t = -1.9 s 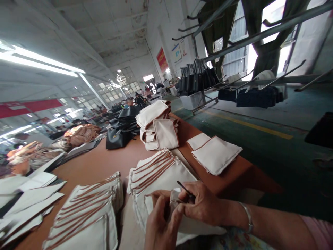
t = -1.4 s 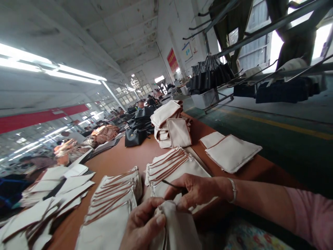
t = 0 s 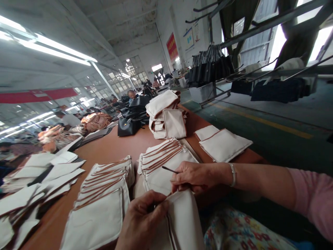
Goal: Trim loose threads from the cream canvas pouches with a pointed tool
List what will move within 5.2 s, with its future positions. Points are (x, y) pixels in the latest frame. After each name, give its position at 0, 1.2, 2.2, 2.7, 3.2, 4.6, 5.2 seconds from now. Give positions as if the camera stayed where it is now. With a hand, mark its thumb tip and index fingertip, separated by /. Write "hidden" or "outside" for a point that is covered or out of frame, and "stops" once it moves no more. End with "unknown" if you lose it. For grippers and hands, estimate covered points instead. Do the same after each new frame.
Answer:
dark pointed thread-trimming tool: (174, 172) (175, 178) (173, 183) (173, 183) (173, 184) (188, 206) (185, 205)
cream canvas pouch with brown zipper: (178, 222) (184, 229) (185, 227) (186, 227) (187, 228) (193, 230) (195, 230)
left hand: (170, 202)/(170, 208) (175, 214)/(168, 215) (176, 204)/(175, 211) (176, 200)/(176, 208) (179, 207)/(174, 212) (179, 207)/(175, 211) (182, 204)/(178, 212)
right hand: (171, 184)/(175, 194) (176, 201)/(175, 203) (175, 215)/(177, 202) (173, 201)/(179, 202) (176, 202)/(179, 203) (202, 213)/(209, 225) (192, 210)/(200, 228)

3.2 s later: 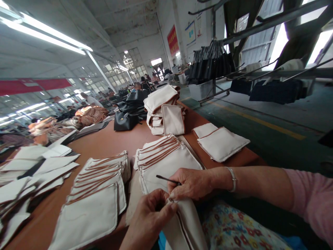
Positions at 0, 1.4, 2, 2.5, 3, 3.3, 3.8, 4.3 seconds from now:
dark pointed thread-trimming tool: (170, 181) (185, 204) (182, 202) (180, 199) (172, 170) (181, 157) (173, 176) (174, 172)
cream canvas pouch with brown zipper: (183, 226) (189, 228) (191, 228) (189, 228) (209, 230) (194, 224) (187, 222) (186, 217)
left hand: (176, 205)/(169, 210) (175, 205)/(171, 208) (179, 201)/(174, 209) (175, 202)/(172, 210) (195, 214)/(187, 221) (176, 204)/(174, 206) (174, 201)/(172, 205) (173, 194)/(169, 203)
right hand: (173, 200)/(175, 201) (198, 211)/(206, 223) (189, 207)/(196, 226) (205, 224)/(205, 221) (180, 178)/(184, 184) (179, 173)/(176, 173) (179, 206)/(174, 196) (179, 189)/(174, 192)

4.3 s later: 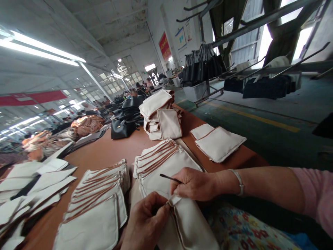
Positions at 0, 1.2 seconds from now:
dark pointed thread-trimming tool: (172, 179) (176, 204)
cream canvas pouch with brown zipper: (187, 226) (183, 236)
right hand: (179, 196)/(174, 200) (178, 209)/(175, 213)

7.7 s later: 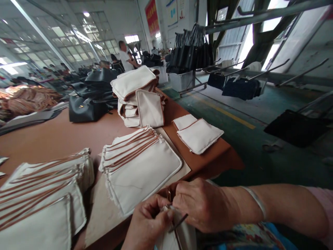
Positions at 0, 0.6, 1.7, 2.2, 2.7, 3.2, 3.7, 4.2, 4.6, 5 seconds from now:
dark pointed thread-trimming tool: (179, 222) (171, 210) (178, 193) (176, 182) (177, 178) (177, 179) (179, 175) (180, 175) (184, 177) (200, 225)
cream canvas pouch with brown zipper: (178, 233) (181, 233) (185, 222) (180, 225) (181, 224) (182, 226) (185, 225) (180, 225) (185, 225) (181, 231)
left hand: (176, 211)/(170, 213) (182, 212)/(175, 217) (185, 197)/(179, 209) (178, 205)/(172, 210) (180, 203)/(172, 212) (179, 203)/(179, 212) (169, 202)/(173, 209) (174, 194)/(173, 210) (182, 198)/(180, 212) (175, 200)/(176, 211)
right hand: (182, 212)/(182, 214) (182, 209)/(185, 210) (183, 196)/(181, 195) (179, 206)/(176, 197) (181, 198)/(179, 198) (178, 208)/(177, 197) (181, 200)/(178, 197) (179, 203)/(178, 198) (181, 200)/(178, 199) (189, 210)/(184, 209)

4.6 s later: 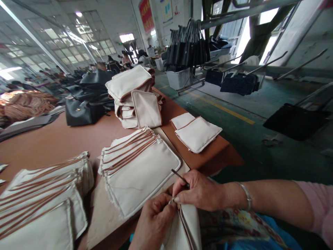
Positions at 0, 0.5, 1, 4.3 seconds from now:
dark pointed thread-trimming tool: (181, 178) (198, 226) (181, 183) (168, 144)
cream canvas pouch with brown zipper: (183, 226) (179, 232) (182, 225) (122, 84)
left hand: (180, 200)/(178, 213) (172, 202)/(174, 212) (177, 205)/(175, 221) (138, 155)/(140, 152)
right hand: (178, 202)/(175, 201) (186, 211)/(182, 210) (179, 204)/(188, 208) (157, 151)/(161, 153)

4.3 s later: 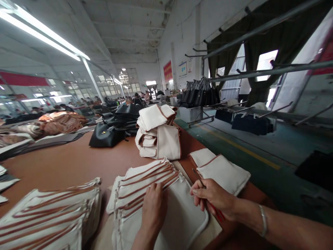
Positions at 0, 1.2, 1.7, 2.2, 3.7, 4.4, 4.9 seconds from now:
dark pointed thread-trimming tool: (202, 184) hidden (176, 186) (234, 244) (217, 229) (236, 235) (233, 249)
cream canvas pouch with brown zipper: (172, 212) hidden hidden outside outside outside outside
right hand: (191, 190)/(193, 194) (170, 187)/(170, 183) (173, 207)/(170, 206) outside outside outside outside

